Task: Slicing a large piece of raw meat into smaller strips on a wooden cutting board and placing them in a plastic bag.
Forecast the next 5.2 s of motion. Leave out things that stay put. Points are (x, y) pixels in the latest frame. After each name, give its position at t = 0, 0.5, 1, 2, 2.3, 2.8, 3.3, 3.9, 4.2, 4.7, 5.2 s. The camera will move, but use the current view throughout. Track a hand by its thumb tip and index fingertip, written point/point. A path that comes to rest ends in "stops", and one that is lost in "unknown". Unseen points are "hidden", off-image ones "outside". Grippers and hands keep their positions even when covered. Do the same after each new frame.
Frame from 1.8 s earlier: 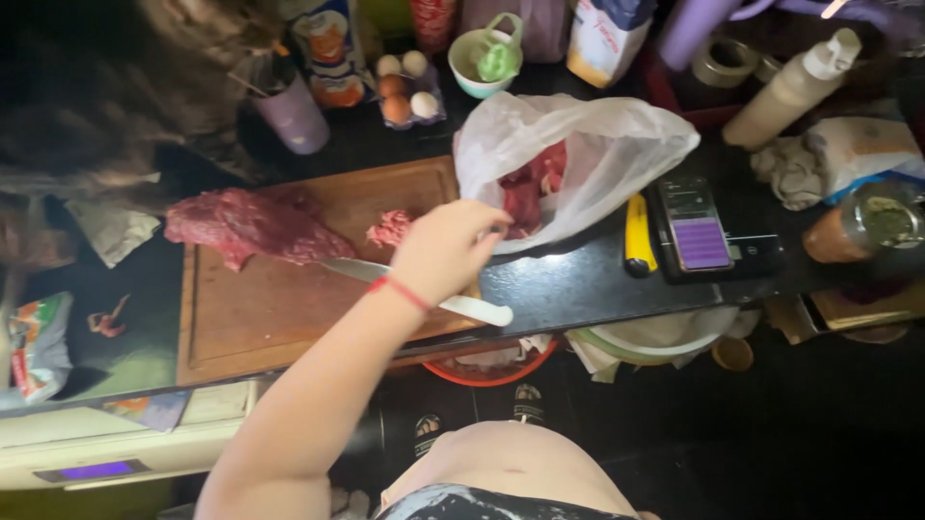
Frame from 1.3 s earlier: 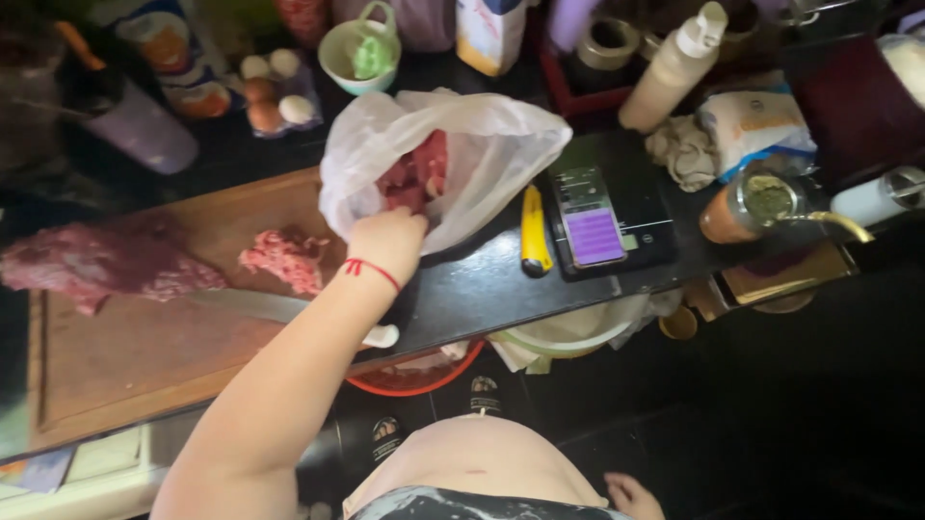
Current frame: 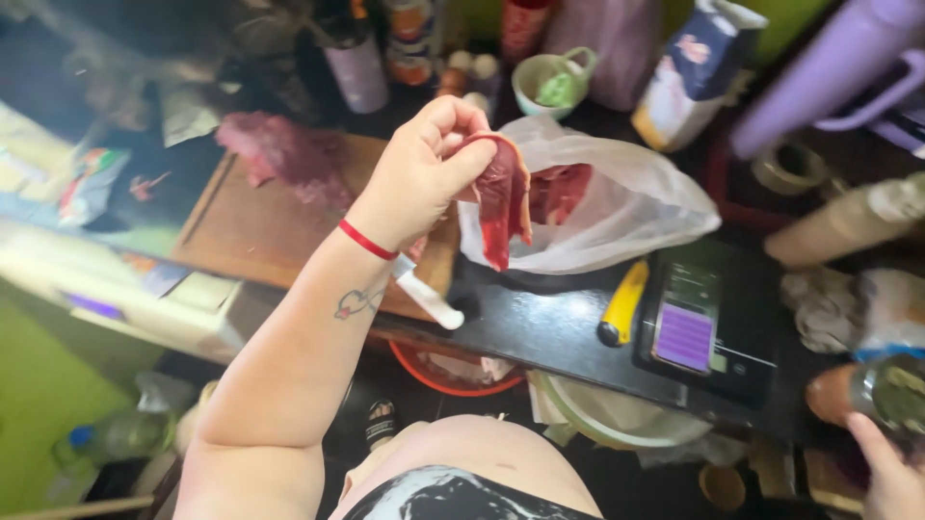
white-handled kitchen knife: (409, 279) (409, 279) (409, 279) (393, 264) (398, 265) (411, 276) (403, 290) (393, 269) (416, 305) (410, 278) (397, 277)
long narrow slice of raw meat: (502, 199) (304, 216) (282, 229) (338, 256) (340, 262) (330, 248) (326, 246) (327, 248) (332, 251) (327, 248) (323, 246)
mate cup with metal straw: (872, 397) (772, 377) (653, 352) (554, 289) stops
left hand: (489, 147)/(481, 146) (283, 169)/(278, 166) (264, 188)/(262, 181) (309, 205)/(313, 204) (293, 213)/(297, 200) (376, 297)/(380, 280) (377, 283)/(375, 276) (378, 287)/(379, 270) (375, 289)/(379, 268) (370, 294)/(370, 277) (363, 271)/(364, 264)

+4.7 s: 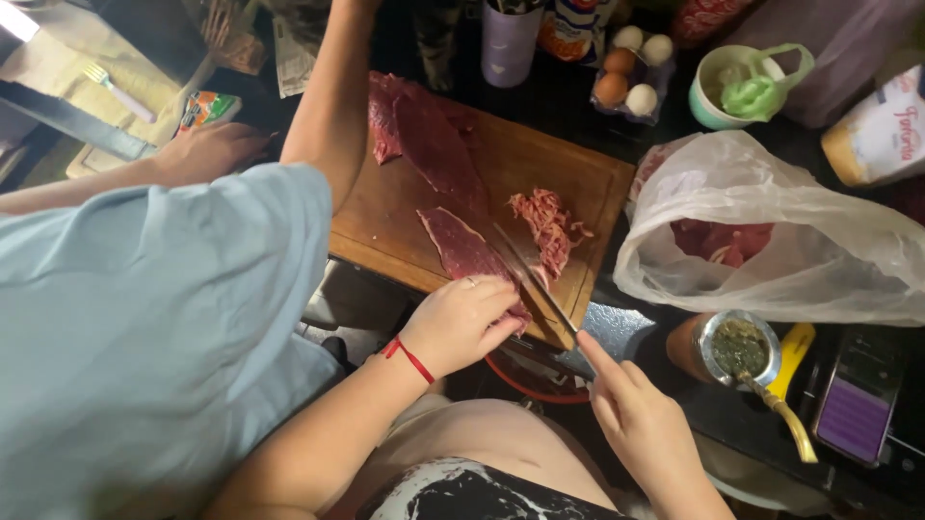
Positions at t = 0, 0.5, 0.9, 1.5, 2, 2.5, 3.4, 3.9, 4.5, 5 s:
white-handled kitchen knife: (549, 300) (528, 288) (528, 280) (537, 280) (505, 269) (488, 252) (483, 244) (483, 244) (508, 265) (482, 250)
long narrow slice of raw meat: (471, 260) (467, 256) (467, 255) (471, 259) (479, 272) (482, 272) (481, 271) (481, 271) (488, 274) (477, 275)
left hand: (517, 321)/(513, 299) (511, 294)/(508, 283) (511, 291)/(505, 290) (504, 305)/(500, 306) (483, 273)/(487, 262) (480, 269)/(488, 258) (477, 263)/(483, 262) (476, 263)/(483, 262) (474, 279)/(479, 273) (463, 265)/(466, 251)
right hand: (597, 396)/(584, 334) (579, 379)/(563, 320) (583, 379)/(562, 328) (597, 385)/(585, 328) (578, 362)/(562, 308) (579, 349)/(556, 299) (584, 342)/(558, 295) (586, 347)/(558, 299) (591, 371)/(574, 320) (566, 366)/(553, 316)

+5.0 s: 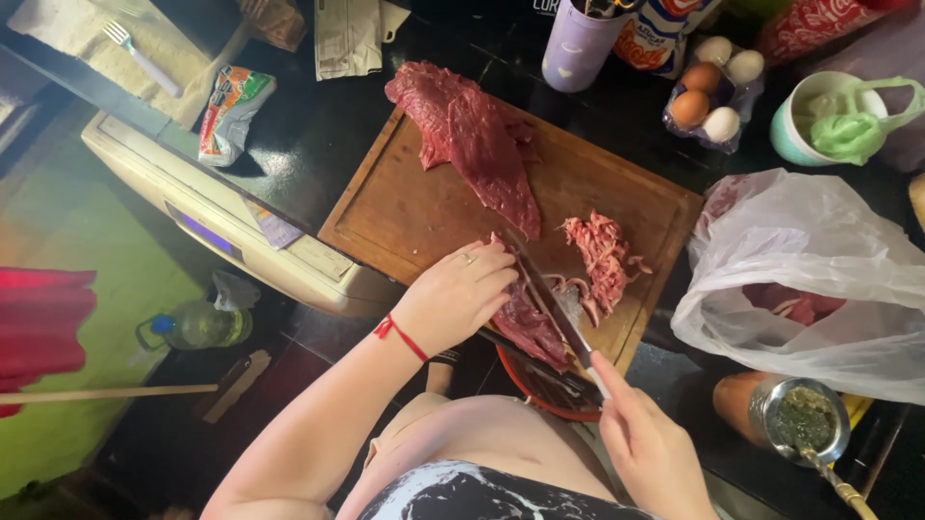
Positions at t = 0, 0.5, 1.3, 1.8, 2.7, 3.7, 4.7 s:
white-handled kitchen knife: (556, 312) (566, 316) (554, 301) (545, 288) (609, 321) (659, 369) (572, 332)
long narrow slice of raw meat: (526, 309) (529, 307) (526, 309) (523, 307) (511, 300) (598, 364) (476, 254)
left hand: (512, 297)/(516, 281) (518, 314)/(517, 298) (518, 298)/(520, 272) (507, 285)/(517, 272) (500, 271)/(493, 231) (580, 346)/(614, 364) (529, 330)/(529, 318)
right hand: (610, 415)/(600, 359) (609, 415)/(604, 357) (602, 394)/(593, 341) (599, 376)/(584, 324) (646, 415)/(643, 364) (672, 474)/(689, 421) (606, 440)/(603, 389)

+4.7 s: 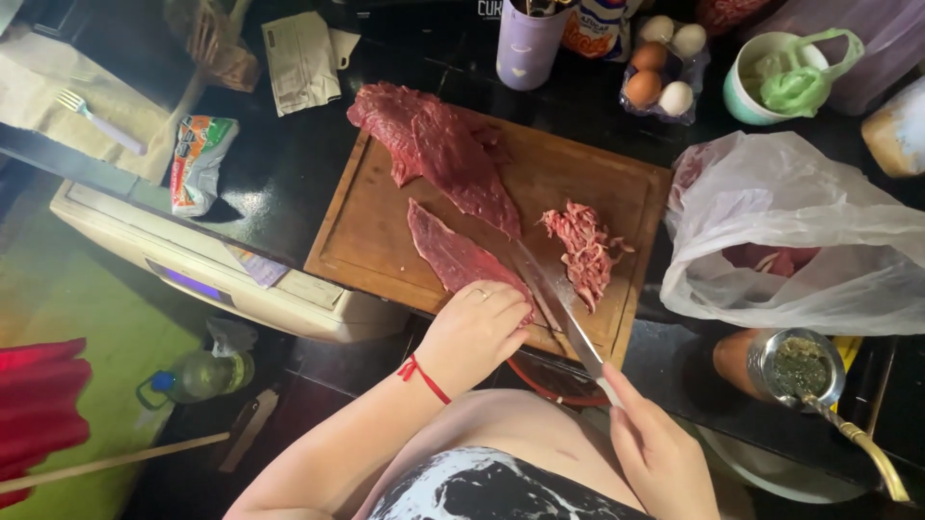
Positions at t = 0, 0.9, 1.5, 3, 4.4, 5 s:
white-handled kitchen knife: (568, 321) (543, 301) (599, 314) (545, 310) (516, 295) (510, 285)
long narrow slice of raw meat: (462, 261) (464, 261) (465, 265) (503, 315) (498, 317) (496, 310)
left hand: (526, 326)/(524, 314) (514, 322)/(524, 313) (508, 310)/(511, 311) (483, 291)/(486, 270) (486, 305)/(491, 287) (484, 303)/(491, 286)
right hand: (618, 420)/(607, 370) (598, 386)/(584, 338) (645, 400)/(637, 354) (603, 395)/(588, 345) (587, 361)/(561, 325) (577, 352)/(553, 316)

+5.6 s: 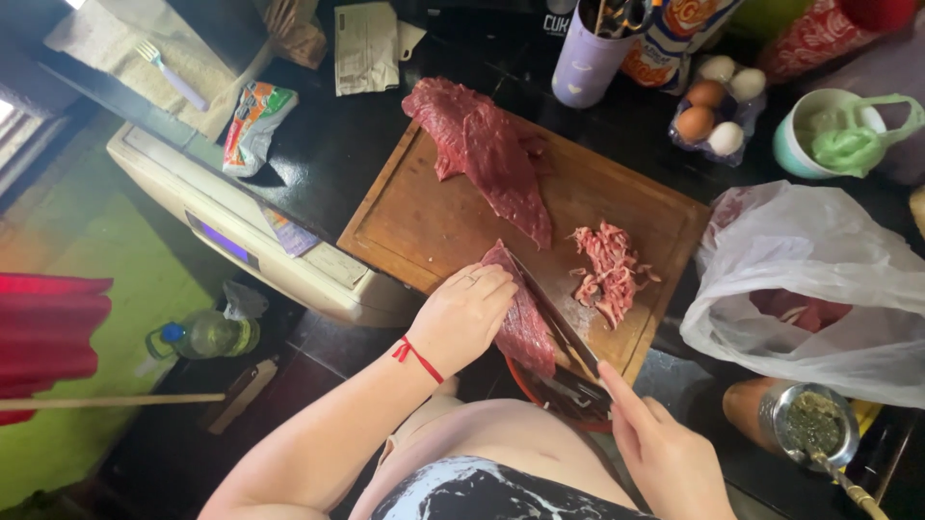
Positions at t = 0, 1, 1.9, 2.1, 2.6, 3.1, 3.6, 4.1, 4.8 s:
white-handled kitchen knife: (558, 321) (545, 300) (530, 273) (519, 265) (508, 241) (544, 274) (560, 265) (537, 278) (629, 320)
left hand: (509, 302)/(517, 289) (503, 280)/(509, 266) (487, 269)/(493, 254) (487, 268)/(494, 254) (488, 266)/(493, 251) (492, 276)/(497, 256) (512, 295)/(517, 275) (515, 296)/(523, 277) (489, 277)/(484, 239)
right hand: (620, 416)/(606, 369) (594, 385)/(584, 340) (577, 335)/(564, 295) (569, 331)/(554, 291) (550, 307)/(527, 271) (587, 356)/(579, 310) (597, 353)/(594, 306) (566, 349)/(558, 306) (656, 412)/(661, 368)

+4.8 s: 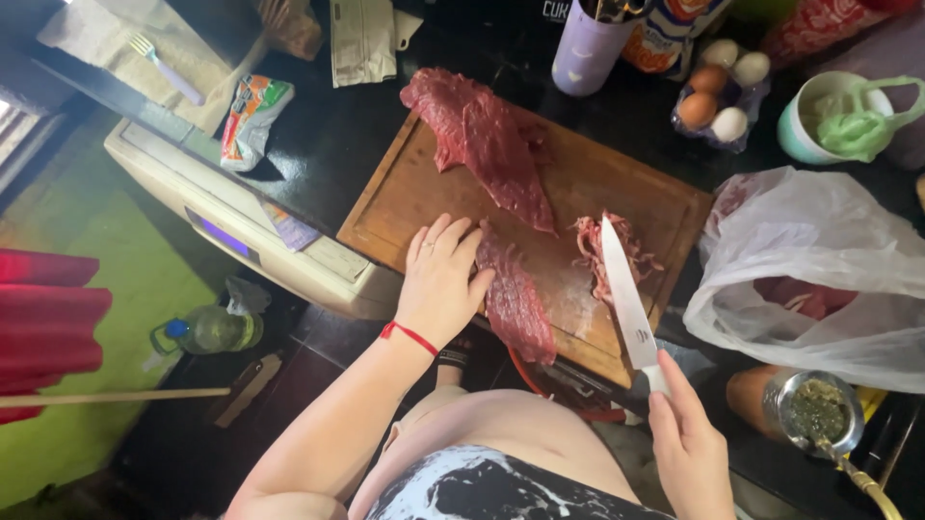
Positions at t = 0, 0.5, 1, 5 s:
white-handled kitchen knife: (630, 311) (649, 351) (675, 376) (833, 433)
long narrow slice of raw meat: (513, 296) (523, 305) (495, 94) hidden
left hand: (488, 270)/(483, 233) (505, 270)/(503, 262) (510, 143)/(527, 121) (467, 282)/(473, 252)
right hand: (658, 401)/(663, 358) (667, 445)/(680, 399) (676, 490)/(698, 443) outside/(765, 500)

